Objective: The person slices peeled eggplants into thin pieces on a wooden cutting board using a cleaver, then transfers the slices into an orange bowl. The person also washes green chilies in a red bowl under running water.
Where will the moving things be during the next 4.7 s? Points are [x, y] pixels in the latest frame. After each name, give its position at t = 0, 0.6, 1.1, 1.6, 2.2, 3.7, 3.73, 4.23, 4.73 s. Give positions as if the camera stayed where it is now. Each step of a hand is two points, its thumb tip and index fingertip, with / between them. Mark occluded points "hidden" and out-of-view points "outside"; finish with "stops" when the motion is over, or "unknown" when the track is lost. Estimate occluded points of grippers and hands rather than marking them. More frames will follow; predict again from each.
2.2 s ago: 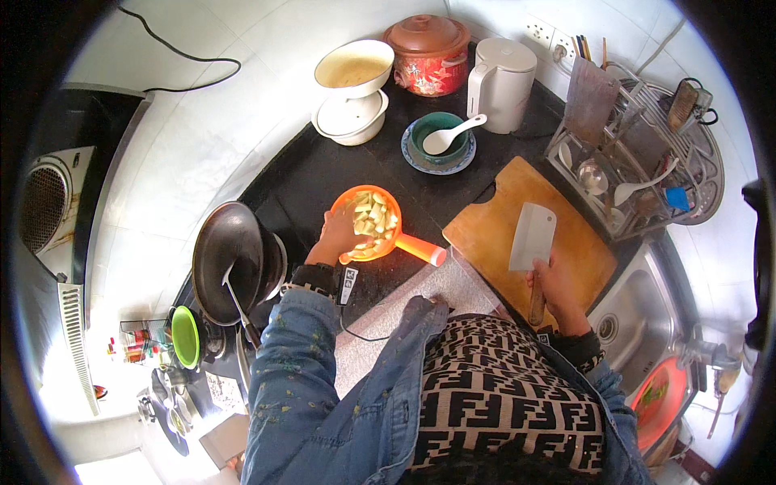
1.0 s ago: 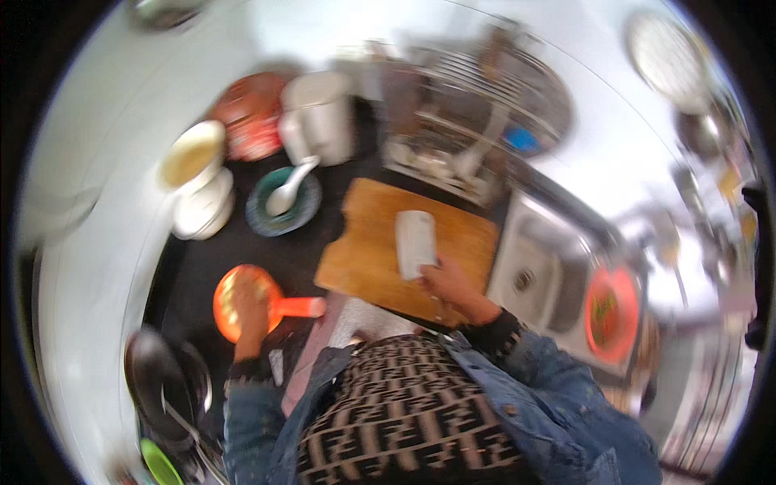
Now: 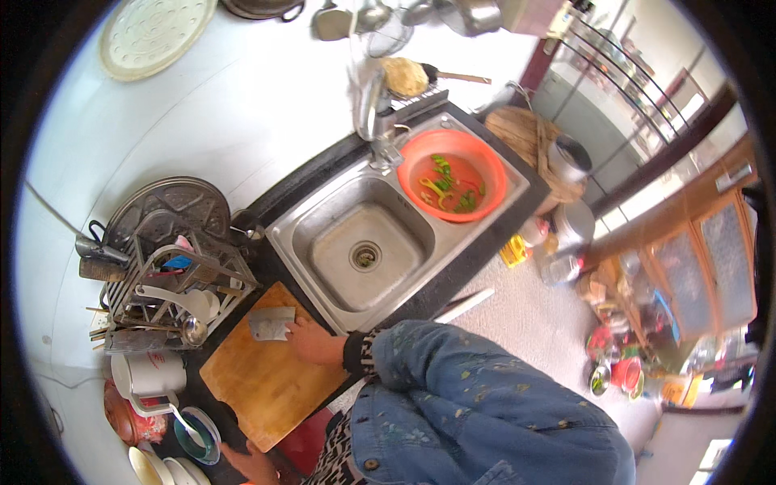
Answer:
yellow-green peeler: [433, 190] [433, 190] [433, 190] [433, 190] [433, 190] [474, 167] [473, 168] [295, 241] [183, 271]
left hand: [245, 440]/[217, 441] [357, 325]/[331, 301] [438, 279]/[423, 253] [409, 290]/[383, 272] [378, 380]/[346, 376] [347, 359]/[315, 353] [342, 361]/[311, 355] [311, 386]/[283, 377] [303, 431]/[274, 425]
right hand: [301, 348]/[290, 335] [434, 303]/[427, 294] [535, 286]/[530, 280] [513, 250]/[509, 246] [440, 211]/[443, 212] [480, 181]/[482, 176] [483, 183]/[486, 177] [328, 262]/[328, 248] [206, 289]/[212, 270]

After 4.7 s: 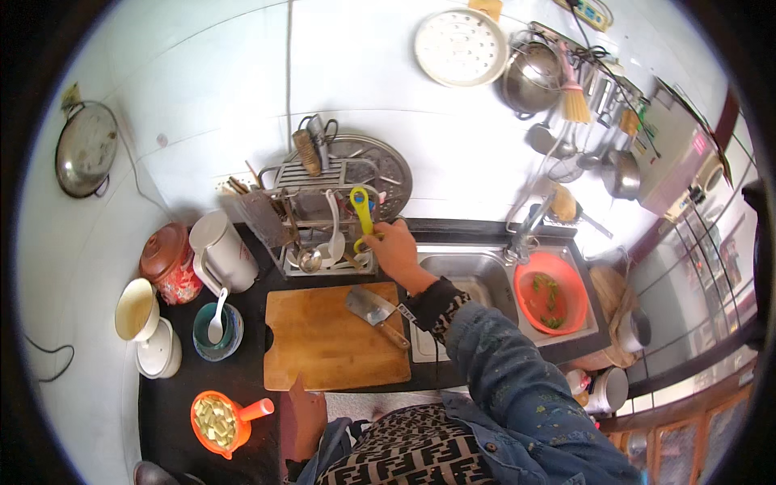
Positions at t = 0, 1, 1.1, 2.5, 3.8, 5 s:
bunch of green chilies: [546, 299] [546, 299] [546, 299] [546, 299] [546, 299] [538, 322]
left hand: [319, 398]/[299, 376] [491, 380]/[491, 355] [507, 384]/[513, 360] [546, 336]/[547, 317] [528, 301]/[523, 278] [533, 330]/[526, 316]
right hand: [367, 238]/[377, 231] [568, 384]/[565, 381] [573, 389]/[570, 385] [602, 396]/[598, 394] [551, 305]/[553, 282] [544, 329]/[542, 326]

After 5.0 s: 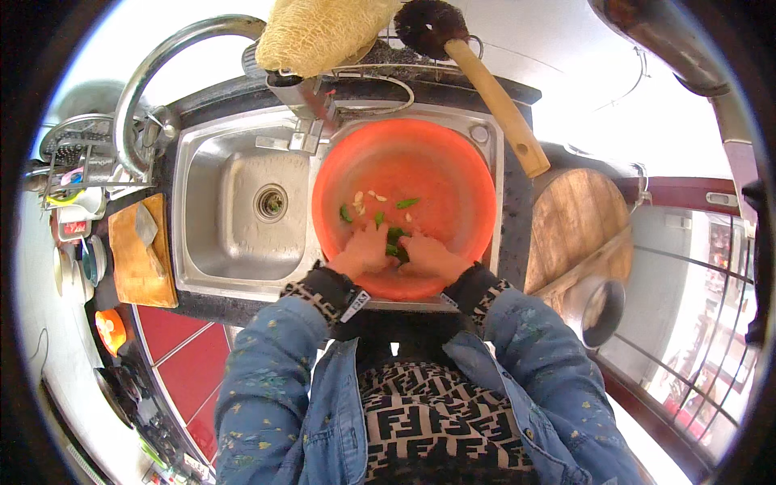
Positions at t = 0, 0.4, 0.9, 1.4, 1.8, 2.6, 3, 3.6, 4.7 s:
bunch of green chilies: [394, 240] [410, 242] [396, 243] [414, 250] [412, 251] [433, 221] [439, 225] [423, 246] [414, 260]
left hand: [387, 248]/[382, 222] [394, 243]/[389, 237] [368, 235]/[364, 235] [402, 263]/[405, 243] [386, 254]/[384, 246] [404, 222]/[405, 210] [399, 231]/[389, 230] [412, 249]/[408, 249] [403, 270]/[397, 255]
right hand: [404, 254]/[407, 246] [425, 235]/[427, 232] [388, 221]/[385, 216] [429, 264]/[429, 248] [437, 252]/[438, 246] [443, 222]/[444, 219] [454, 213]/[450, 210] [427, 242]/[426, 238] [426, 267]/[430, 261]

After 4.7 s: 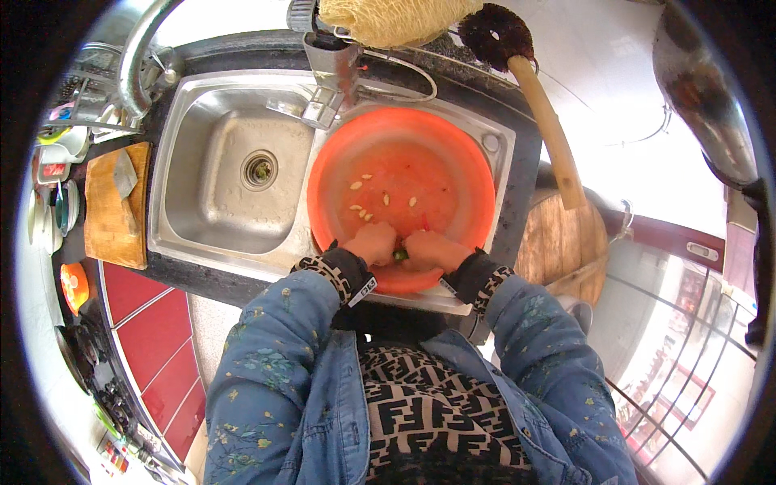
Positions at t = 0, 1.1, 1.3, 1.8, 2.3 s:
bunch of green chilies: [400, 253] [400, 214] [399, 201] [414, 194] [404, 194]
left hand: [387, 262]/[382, 246] [382, 208]/[384, 197] [379, 202]/[382, 190] [386, 197]/[388, 186] [379, 198]/[377, 184]
right hand: [410, 262]/[414, 257] [409, 207]/[405, 204] [410, 200]/[406, 195] [417, 199]/[412, 190] [417, 199]/[415, 185]

